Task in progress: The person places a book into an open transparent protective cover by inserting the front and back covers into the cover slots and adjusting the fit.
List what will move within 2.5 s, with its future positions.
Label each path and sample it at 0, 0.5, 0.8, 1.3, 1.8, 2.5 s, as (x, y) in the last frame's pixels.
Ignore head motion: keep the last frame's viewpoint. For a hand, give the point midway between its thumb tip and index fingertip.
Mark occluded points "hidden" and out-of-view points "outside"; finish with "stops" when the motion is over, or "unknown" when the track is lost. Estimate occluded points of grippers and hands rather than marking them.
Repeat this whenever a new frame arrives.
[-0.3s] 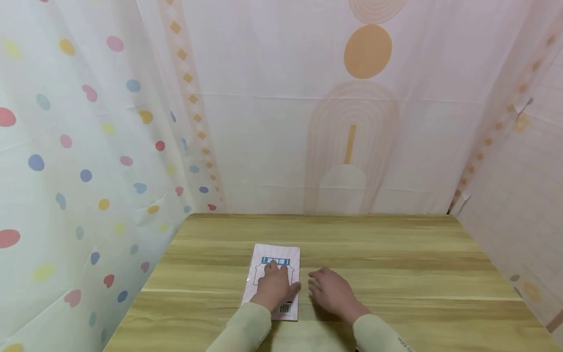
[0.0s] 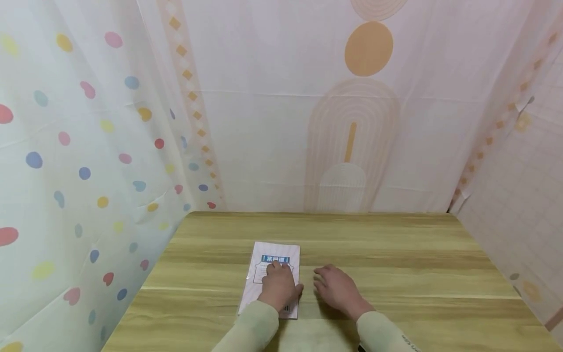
pink paperback book: (273, 279) (266, 276) (266, 277) (270, 272) (288, 277) (301, 269)
transparent plastic book cover: (273, 279) (266, 276) (266, 277) (270, 272) (288, 277) (301, 269)
left hand: (280, 275) (275, 281) (272, 280) (272, 268) (283, 259) (287, 247)
right hand: (301, 275) (304, 275) (305, 275) (306, 274) (305, 269) (303, 260)

